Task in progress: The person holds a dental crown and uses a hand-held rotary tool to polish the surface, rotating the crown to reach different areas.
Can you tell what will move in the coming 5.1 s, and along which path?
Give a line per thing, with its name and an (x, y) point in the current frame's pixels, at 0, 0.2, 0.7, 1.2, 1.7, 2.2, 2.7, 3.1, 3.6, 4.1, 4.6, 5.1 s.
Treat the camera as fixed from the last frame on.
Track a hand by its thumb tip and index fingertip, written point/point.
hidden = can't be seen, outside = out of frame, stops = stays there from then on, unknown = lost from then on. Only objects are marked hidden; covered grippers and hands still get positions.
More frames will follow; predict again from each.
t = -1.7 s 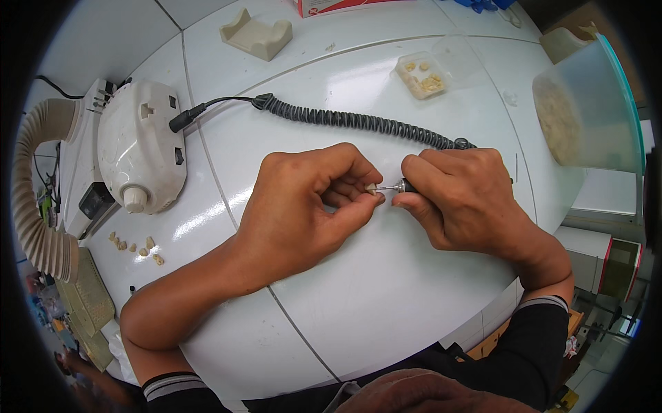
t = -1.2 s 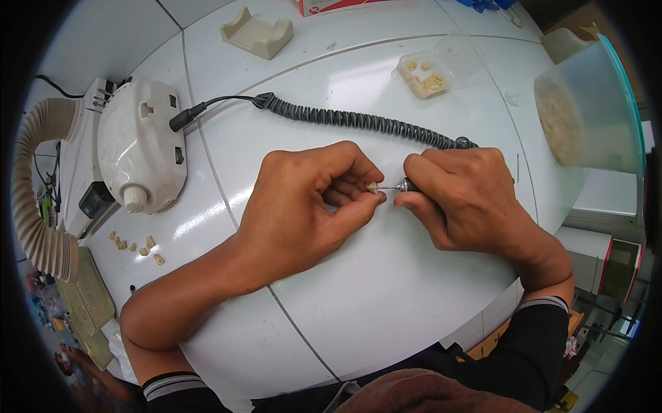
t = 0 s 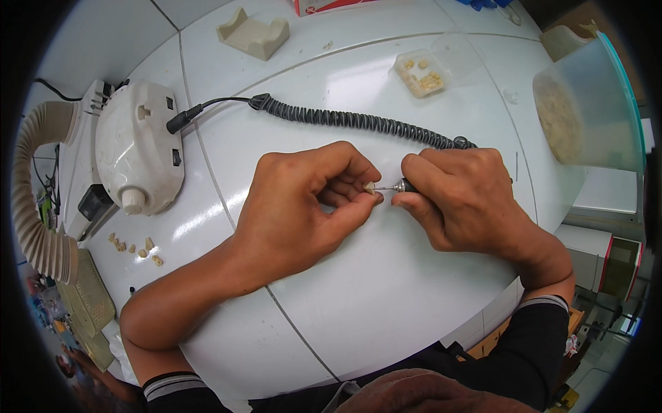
left hand: (371, 199)/(366, 183) (367, 196)/(365, 174) (361, 190)/(360, 177) (364, 194)/(358, 184) (362, 195)/(356, 185) (365, 196)/(357, 186) (367, 199)/(357, 188) (366, 197)/(355, 187) (367, 200)/(354, 192) stops

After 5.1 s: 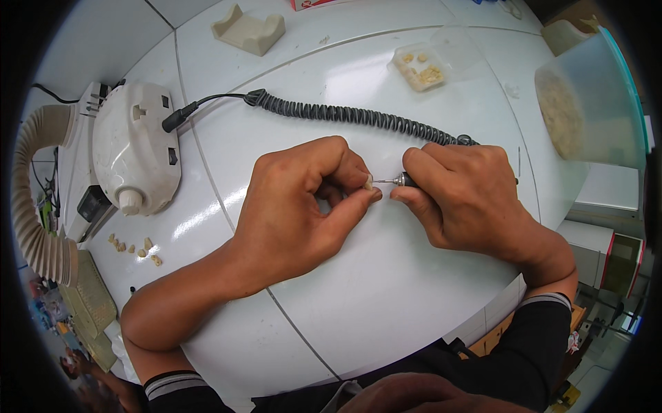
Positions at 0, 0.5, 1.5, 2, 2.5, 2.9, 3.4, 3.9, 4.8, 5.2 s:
left hand: (368, 197)/(350, 190) (367, 198)/(351, 191) (368, 199)/(350, 193) (369, 199)/(349, 193) (369, 199)/(351, 193) (369, 198)/(351, 192) (374, 194)/(362, 177) stops

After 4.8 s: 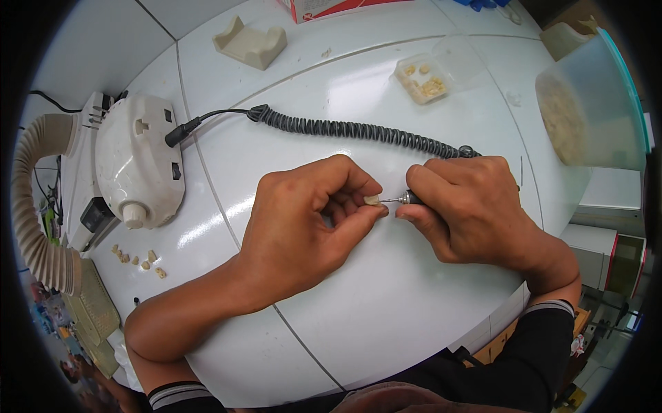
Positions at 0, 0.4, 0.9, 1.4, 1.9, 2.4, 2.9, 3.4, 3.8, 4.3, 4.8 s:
left hand: (376, 211)/(365, 197) (376, 208)/(364, 193) (376, 212)/(365, 200) (375, 214)/(364, 204) (372, 213)/(364, 207) (373, 213)/(364, 207) (377, 210)/(366, 206) (375, 211)/(366, 205) (376, 211)/(364, 207) (376, 212)/(363, 210) unknown

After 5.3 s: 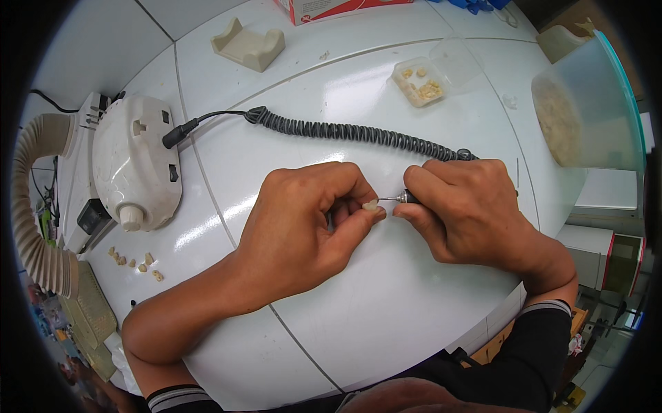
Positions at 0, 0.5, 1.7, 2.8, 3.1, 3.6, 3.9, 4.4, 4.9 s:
small ivory dental crown: (370, 204) (370, 205) (368, 205) (368, 206) (368, 206) (369, 207) (359, 186) (347, 175) (354, 179)
black rotary handpiece with metal bur: (408, 197) (407, 199) (407, 199) (408, 200) (406, 201) (407, 200) (416, 180) (413, 185) (415, 190)
left hand: (373, 214)/(360, 212) (373, 215)/(362, 213) (372, 214)/(361, 212) (371, 216)/(360, 214) (372, 215)/(359, 213) (372, 215)/(358, 211) (364, 197)/(366, 185) (349, 188)/(368, 159) (353, 192)/(366, 164)
right hand: (396, 208)/(427, 201) (396, 210)/(428, 202) (395, 212)/(427, 202) (395, 212)/(427, 202) (398, 211)/(427, 202) (397, 213)/(427, 203) (404, 195)/(429, 190) (393, 203)/(422, 188) (392, 208)/(422, 188)

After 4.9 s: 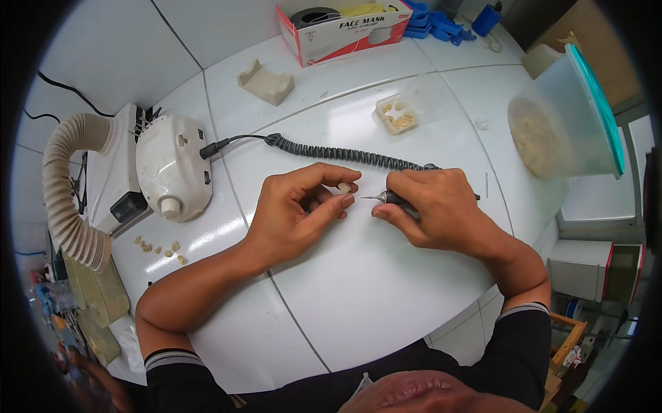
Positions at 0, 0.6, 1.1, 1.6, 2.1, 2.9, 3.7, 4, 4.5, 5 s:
small ivory dental crown: (344, 188) (350, 191) (354, 194) (353, 199) stops
left hand: (343, 198)/(354, 177) (345, 198)/(350, 184) (348, 202)/(352, 190) (351, 208)/(350, 195) stops
right hand: (374, 211)/(400, 197) (387, 202)/(407, 196) (384, 203)/(403, 194) (380, 209)/(399, 199) stops

